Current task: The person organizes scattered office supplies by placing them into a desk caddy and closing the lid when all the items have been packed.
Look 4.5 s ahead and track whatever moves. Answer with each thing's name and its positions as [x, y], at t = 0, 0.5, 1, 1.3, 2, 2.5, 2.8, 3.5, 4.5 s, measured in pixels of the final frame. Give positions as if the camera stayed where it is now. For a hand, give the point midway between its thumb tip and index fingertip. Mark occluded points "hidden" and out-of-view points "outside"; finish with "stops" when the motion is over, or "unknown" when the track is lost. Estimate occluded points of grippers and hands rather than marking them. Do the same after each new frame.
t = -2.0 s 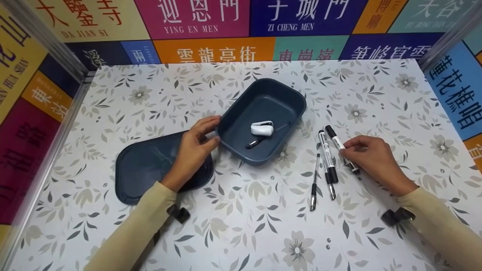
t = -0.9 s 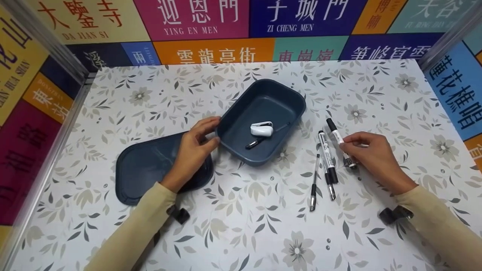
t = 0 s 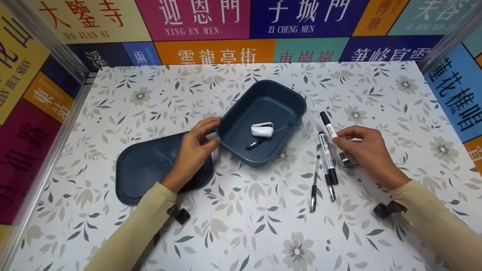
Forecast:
white marker with black cap: [335, 138] [331, 132] [323, 129] [314, 126] [303, 126] [296, 124] [293, 121] [287, 113] [280, 104]
right hand: [339, 134] [334, 129] [326, 127] [318, 125] [306, 123] [300, 120] [298, 117] [291, 109] [285, 102]

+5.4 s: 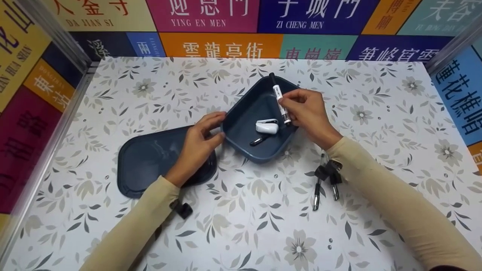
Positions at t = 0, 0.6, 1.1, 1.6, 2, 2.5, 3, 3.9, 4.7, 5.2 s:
white marker with black cap: [280, 99] [277, 112] stops
right hand: [283, 99] [289, 99] [300, 100] [318, 108] [328, 116] [336, 125] [339, 132] [339, 140] [335, 143] [335, 144]

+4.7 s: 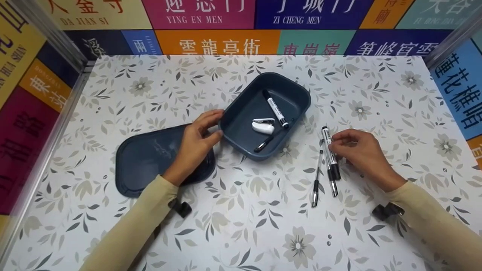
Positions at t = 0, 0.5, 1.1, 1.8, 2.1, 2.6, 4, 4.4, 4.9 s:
white marker with black cap: [331, 153] [331, 153] [332, 152] [334, 147] [331, 142] [326, 135] [310, 130] [306, 130] [299, 125]
right hand: [334, 139] [333, 141] [333, 140] [336, 135] [334, 130] [329, 123] [313, 117] [309, 116] [303, 112]

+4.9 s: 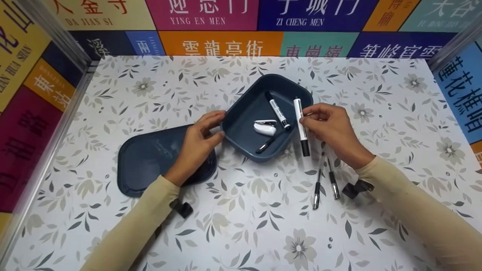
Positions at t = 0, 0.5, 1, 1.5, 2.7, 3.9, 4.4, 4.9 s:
white marker with black cap: [301, 127] [295, 123] [292, 120] [289, 117] [282, 114] [255, 136] stops
right hand: [305, 114] [299, 109] [296, 107] [293, 104] [286, 100] [279, 99] [293, 100] [307, 104]

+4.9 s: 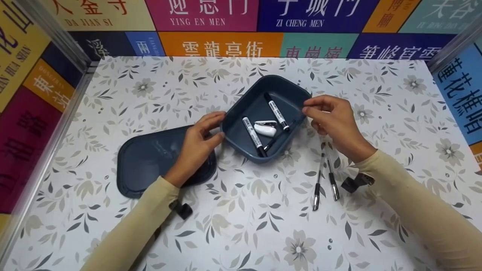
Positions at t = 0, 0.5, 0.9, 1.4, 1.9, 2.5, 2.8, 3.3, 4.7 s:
right hand: [307, 105] [316, 111] [324, 116] [331, 122] [334, 133] [335, 142] [334, 146] [333, 157] [335, 163]

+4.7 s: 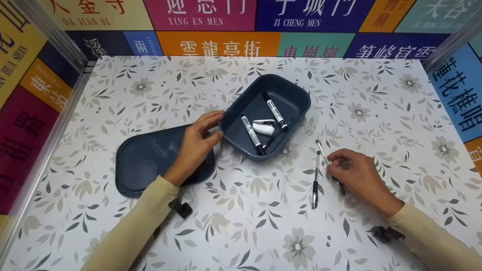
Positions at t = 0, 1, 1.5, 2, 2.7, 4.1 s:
clear pen with black grip: [331, 167] [330, 163] [329, 157] [321, 148] [315, 139] [299, 121]
right hand: [332, 160] [335, 157] [331, 150] [325, 141] [319, 131] [303, 115]

